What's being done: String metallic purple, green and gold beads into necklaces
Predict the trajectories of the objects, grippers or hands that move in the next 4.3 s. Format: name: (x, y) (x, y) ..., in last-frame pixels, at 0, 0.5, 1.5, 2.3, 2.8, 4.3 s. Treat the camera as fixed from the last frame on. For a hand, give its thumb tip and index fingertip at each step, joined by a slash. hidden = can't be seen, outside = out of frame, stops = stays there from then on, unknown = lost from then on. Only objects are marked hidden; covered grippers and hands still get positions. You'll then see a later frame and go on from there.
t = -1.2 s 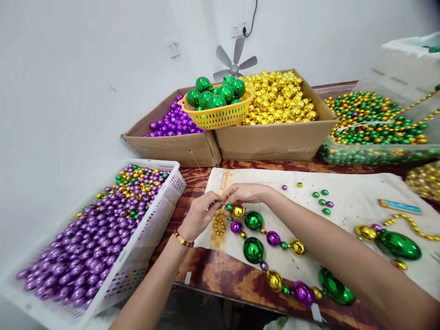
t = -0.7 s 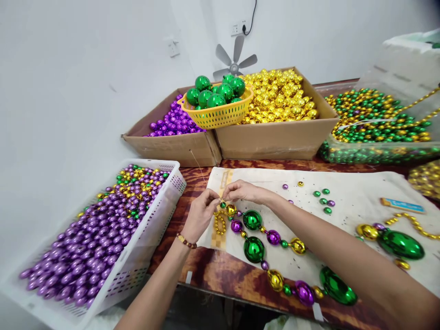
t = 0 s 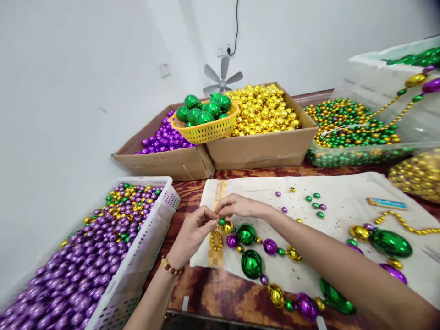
purple, green and gold bead necklace: (283, 258) (286, 261) (285, 258) (289, 263) (295, 260) hidden
left hand: (219, 221)/(217, 222) (219, 219)/(224, 220) (203, 209)/(204, 203) (214, 199)/(215, 204) (222, 191)/(223, 194) unknown
right hand: (223, 214)/(219, 217) (224, 223)/(219, 222) (239, 206)/(235, 208) (249, 220)/(250, 225) (241, 191)/(241, 200) unknown

